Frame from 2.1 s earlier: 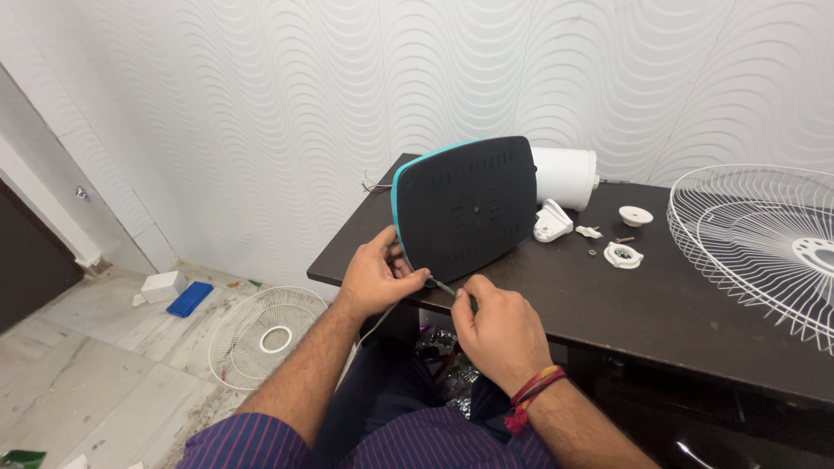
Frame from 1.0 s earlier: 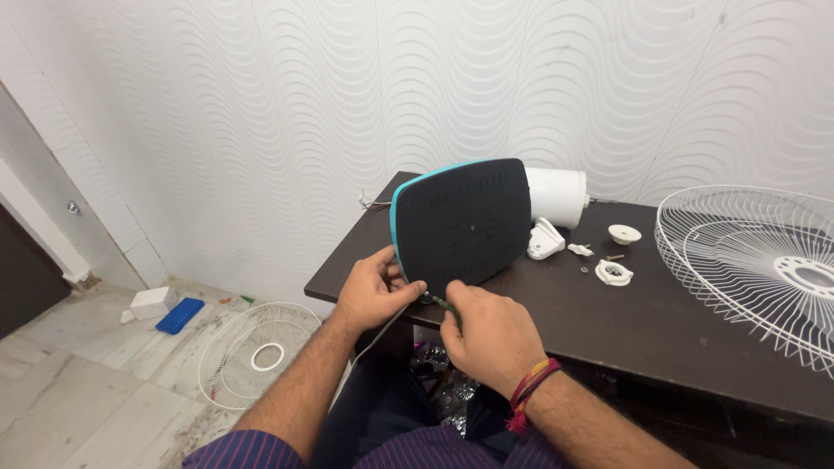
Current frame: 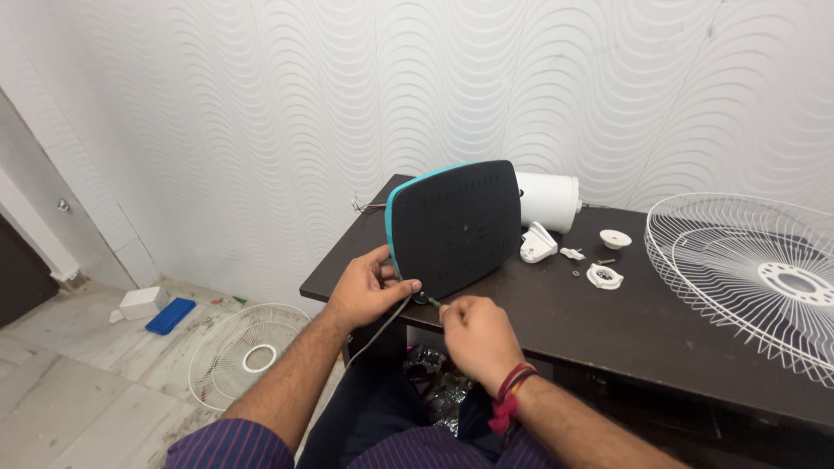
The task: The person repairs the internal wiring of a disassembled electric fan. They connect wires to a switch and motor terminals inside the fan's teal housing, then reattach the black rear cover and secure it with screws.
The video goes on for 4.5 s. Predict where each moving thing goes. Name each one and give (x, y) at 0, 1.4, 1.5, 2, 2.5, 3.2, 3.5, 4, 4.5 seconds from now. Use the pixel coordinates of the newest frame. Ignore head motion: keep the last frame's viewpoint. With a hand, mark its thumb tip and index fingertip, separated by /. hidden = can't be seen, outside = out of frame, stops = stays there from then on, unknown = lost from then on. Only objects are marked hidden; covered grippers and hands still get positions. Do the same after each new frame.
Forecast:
left hand: (415, 286)/(416, 255) (427, 271)/(412, 260) stops
right hand: (447, 312)/(446, 329) (449, 325)/(456, 320) (446, 317)/(455, 322) (442, 313)/(451, 317) (434, 307)/(438, 325) (441, 310)/(446, 317) (438, 300)/(441, 315) stops

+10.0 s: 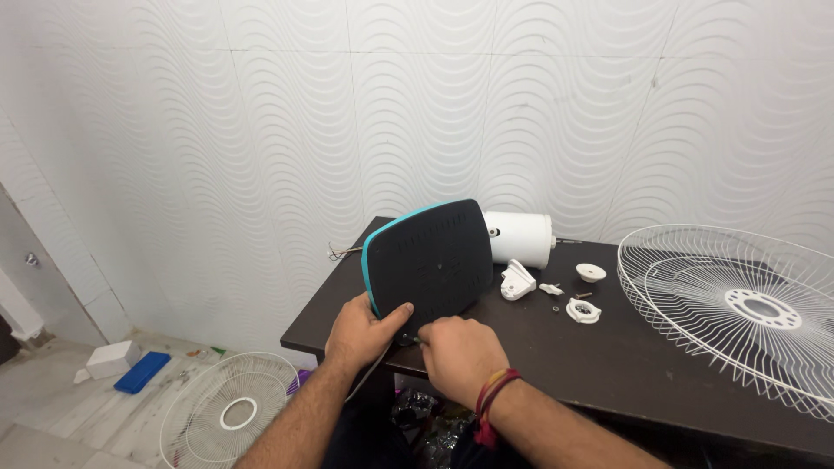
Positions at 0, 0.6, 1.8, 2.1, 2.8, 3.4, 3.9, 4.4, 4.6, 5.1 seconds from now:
green-handled screwdriver: (424, 343) (427, 348) (473, 314) (557, 327) (564, 334) stops
left hand: (409, 308)/(396, 307) (410, 308)/(398, 307) (411, 312)/(397, 301) (403, 300)/(390, 284) (398, 300)/(380, 285) (397, 300)/(381, 285) (428, 317)/(404, 272) (411, 303)/(424, 275) (400, 305)/(405, 268) (393, 283)/(361, 235)
right hand: (428, 346)/(429, 347) (424, 346)/(431, 353) (469, 322)/(468, 317) (545, 326)/(544, 320) (567, 315)/(584, 291) (582, 308)/(575, 305) (574, 308)/(576, 307) (568, 305)/(575, 301) (569, 305)/(576, 302) (574, 309)/(575, 308)

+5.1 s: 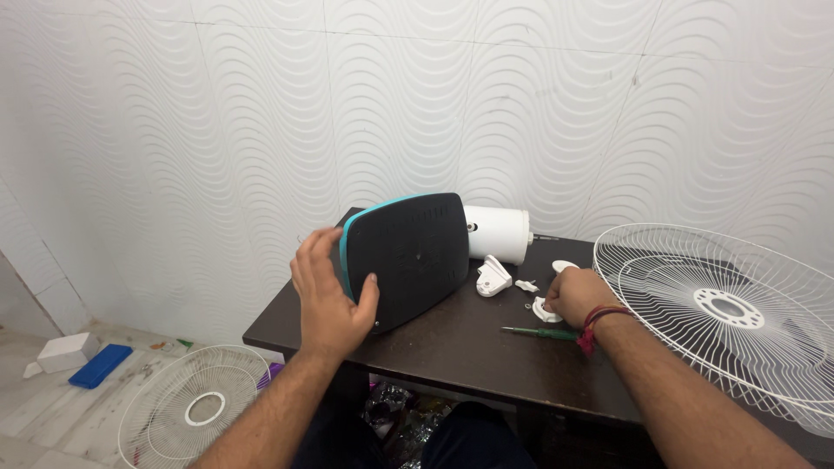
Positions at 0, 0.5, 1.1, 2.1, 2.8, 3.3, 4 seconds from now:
white plastic ring nut: (546, 310) (546, 310) (546, 310) (540, 302) (552, 294) stops
left hand: (370, 279)/(337, 229) (377, 232)/(374, 201) (378, 231)/(377, 203) (375, 230)/(375, 203) (374, 231)/(374, 203) (374, 231)/(374, 204) (370, 242)/(365, 209)
right hand: (550, 306)/(551, 306) (560, 299)/(554, 302) (552, 307)/(557, 303) (540, 315)/(540, 279) (565, 303)/(557, 300) (556, 320)/(555, 319) (560, 305)/(559, 299)

